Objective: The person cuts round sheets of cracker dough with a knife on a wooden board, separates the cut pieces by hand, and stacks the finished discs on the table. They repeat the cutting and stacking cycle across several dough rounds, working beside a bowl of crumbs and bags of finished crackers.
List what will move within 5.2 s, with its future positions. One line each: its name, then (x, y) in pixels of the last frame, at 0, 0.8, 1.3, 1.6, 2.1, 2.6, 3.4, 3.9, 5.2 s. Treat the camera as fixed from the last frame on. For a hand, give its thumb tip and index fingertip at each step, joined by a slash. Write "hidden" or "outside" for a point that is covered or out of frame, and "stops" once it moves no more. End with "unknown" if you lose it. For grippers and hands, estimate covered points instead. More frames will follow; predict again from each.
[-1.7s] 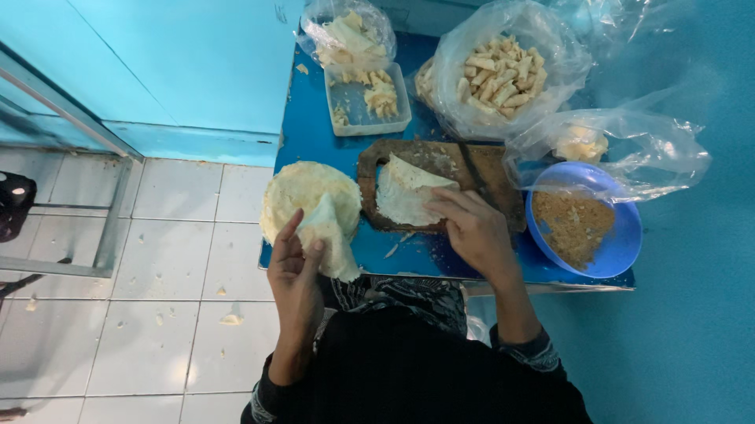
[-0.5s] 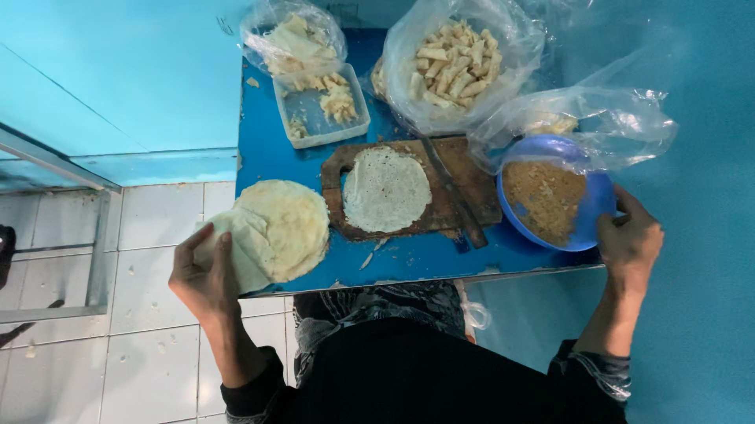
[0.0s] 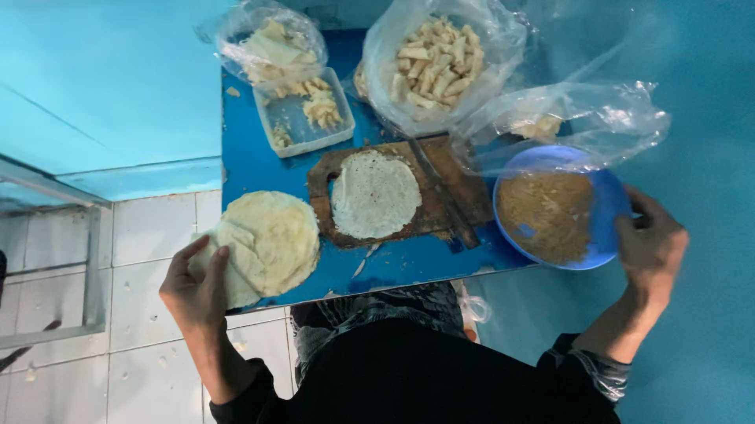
blue plastic bowl of crumbs: (560, 207) (536, 199) (533, 202) (536, 198) (535, 198) (529, 194) (533, 200) stops
thin round dough sheet: (231, 261) (232, 263) (229, 265) (222, 275) (237, 311) (227, 350) (352, 263) (357, 270) (347, 194)
left hand: (223, 249)/(205, 237) (220, 250)/(205, 241) (219, 250)/(197, 235) (225, 256)/(188, 242) (237, 298)/(206, 276) (203, 333)/(179, 311) (332, 262)/(321, 224) (356, 275)/(321, 225) (238, 308)/(236, 269)
right hand: (624, 218)/(630, 190) (595, 197)/(596, 168) (582, 197)/(609, 170) (584, 201)/(606, 177) (581, 203)/(599, 180) (585, 191)/(598, 170) (366, 264)/(361, 253) (377, 261)/(374, 256) (368, 170)/(362, 150)

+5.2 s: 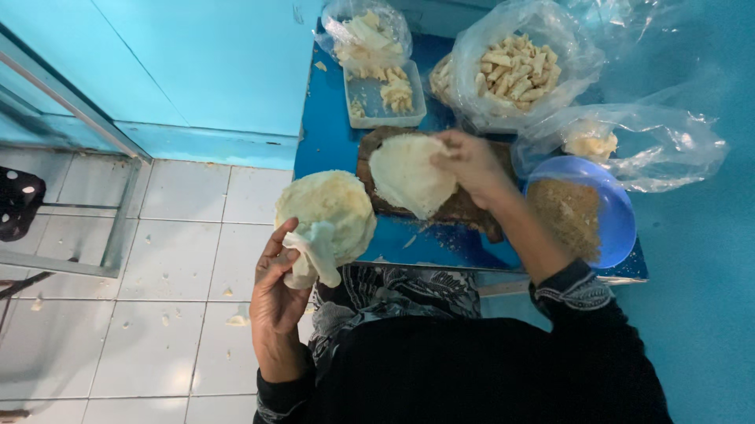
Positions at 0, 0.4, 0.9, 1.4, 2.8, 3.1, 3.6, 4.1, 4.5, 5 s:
thin round dough sheet: (412, 173) (412, 174) (414, 172) (413, 163) (453, 172) stops
thin round dough sheet: (311, 253) (312, 259) (319, 265) (324, 268) (401, 216) (427, 213) (424, 178) (419, 178) (417, 181) (408, 178)
left hand: (292, 254)/(292, 221) (296, 259)/(297, 228) (309, 261)/(309, 231) (312, 263)/(311, 235) (378, 223)/(379, 185) (412, 204)/(405, 159) (408, 165)/(406, 143) (400, 159)/(400, 140) (388, 160)/(393, 133) (390, 240)/(387, 223)
right hand: (429, 158)/(426, 141) (428, 157)/(425, 132) (422, 156)/(423, 125) (402, 195)/(407, 190) (429, 211)/(419, 196) (450, 210)/(436, 177) (460, 159)/(454, 153) (442, 152)/(438, 144) (431, 153)/(437, 129) (427, 218)/(426, 200)

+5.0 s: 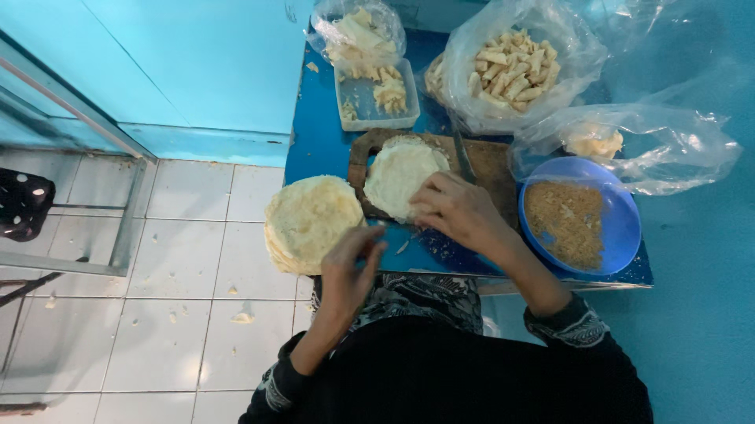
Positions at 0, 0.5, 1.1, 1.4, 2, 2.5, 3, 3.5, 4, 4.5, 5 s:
dark kitchen knife: (466, 164) (466, 164) (506, 206) (636, 241) (613, 228) (589, 217) (597, 233) (716, 298) (646, 246) (649, 261) (649, 261)
left hand: (382, 245)/(379, 228) (393, 226)/(405, 218) (379, 267)/(391, 252) (344, 331)/(345, 318) (304, 357)/(311, 349) (312, 356)/(323, 344) (307, 365)/(306, 361) (289, 344)/(291, 341) (287, 355)/(290, 345) (294, 335)/(294, 317) (393, 242)/(390, 227)
right hand: (420, 222)/(419, 204) (432, 228)/(433, 202) (538, 252)/(542, 218) (654, 294)/(671, 268) (621, 270)/(638, 251) (584, 250)/(605, 228) (597, 268)/(615, 251) (707, 343)/(730, 337) (631, 237)/(640, 225) (671, 246)/(671, 226) (478, 205)/(479, 194)

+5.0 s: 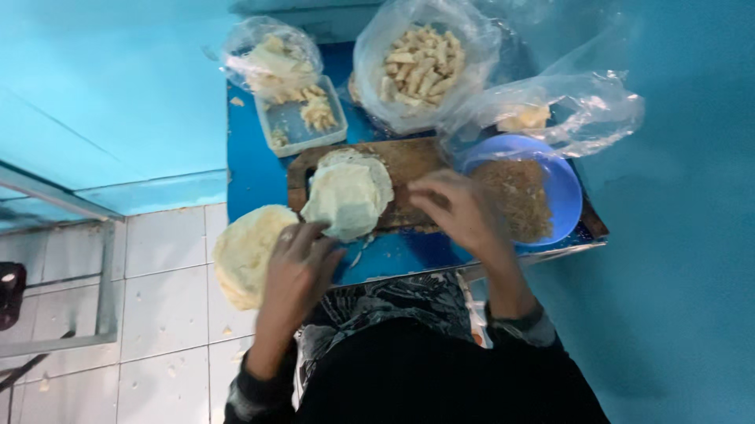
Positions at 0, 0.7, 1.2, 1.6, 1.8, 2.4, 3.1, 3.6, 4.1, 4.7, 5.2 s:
thin speckled dough sheet: hidden hidden hidden hidden hidden (368, 183) (368, 183) (364, 177) (353, 193) (347, 193) (298, 199)
thin round dough sheet: (380, 179) (380, 179) (380, 179) (380, 179) (368, 192) (309, 201) (332, 226) (255, 273) (266, 274) (278, 264) (324, 256)
thin round dough sheet: (343, 200) (363, 194) (353, 202) (381, 237) (424, 277) (440, 246) (356, 258) hidden hidden hidden hidden
left hand: (341, 254)/(335, 240) (376, 235)/(372, 228) (310, 205)/(303, 193) (323, 194)/(310, 177) (341, 188)/(327, 167) (290, 187)/(280, 185) (356, 274)/(342, 238) (266, 282)/(264, 274) (278, 280)/(279, 280) (292, 274)/(294, 273) (329, 254)/(326, 263)
right hand: (418, 201)/(417, 189) (401, 181)/(408, 177) (352, 189)/(328, 177) (397, 224)/(386, 212) (431, 250)/(425, 246) (438, 226)/(423, 231) (359, 249)/(356, 237) (355, 214)/(359, 208) (397, 178)/(404, 165) (383, 183)/(386, 163) (361, 232)/(339, 207)

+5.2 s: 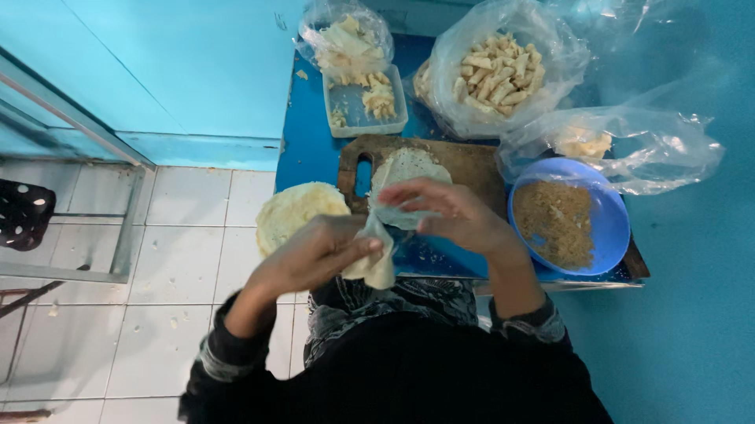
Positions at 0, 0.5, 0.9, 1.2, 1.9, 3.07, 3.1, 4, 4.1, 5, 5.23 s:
thin round dough sheet: (375, 245) (377, 218) (399, 194) (404, 181) (406, 156) (376, 169) (375, 170) (394, 187) (397, 186) (413, 189) (413, 188)
left hand: (377, 243)/(369, 251) (383, 219)/(367, 204) (371, 184)/(370, 174) (370, 154)/(361, 160) (383, 152)/(372, 147) (364, 209)/(361, 207) (364, 210)/(360, 207) (375, 176)/(396, 152) (377, 179)/(399, 153) (388, 181)/(396, 156) (379, 195)/(388, 190)
right hand: (412, 228)/(396, 200) (398, 222)/(387, 175) (418, 181)/(421, 168) (440, 162)/(444, 141) (447, 158)/(445, 148) (444, 216)/(437, 213) (444, 217)/(436, 214) (421, 191)/(414, 162) (435, 178)/(429, 174) (436, 168)/(443, 158) (440, 198)/(439, 182)

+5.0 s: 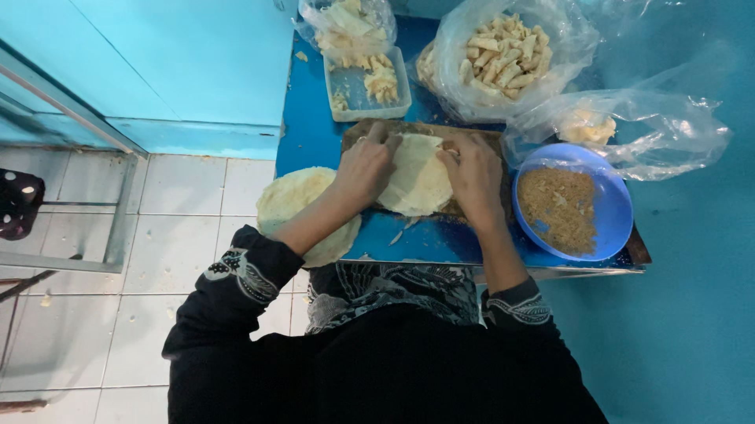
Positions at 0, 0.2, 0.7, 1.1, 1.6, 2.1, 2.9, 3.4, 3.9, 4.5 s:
pale round dough sheet: hidden hidden hidden hidden (307, 216) (332, 164) (420, 244) (425, 251) (424, 260) (427, 254)
left hand: (390, 167)/(398, 141) (382, 180)/(390, 176) (387, 187)/(391, 180) (384, 194)/(386, 189) (213, 234)/(208, 226) (292, 248)/(270, 240) (396, 269)/(405, 242) (410, 280)/(408, 254) (412, 289)/(415, 273) (335, 263)/(346, 261)
right hand: (439, 154)/(445, 143) (444, 183)/(443, 168) (448, 192)/(447, 187) (441, 206)/(437, 199) (359, 246)/(351, 228) (376, 170)/(371, 172) (420, 279)/(431, 259) (433, 265)/(437, 260) (443, 264)/(446, 230) (461, 244)/(452, 230)

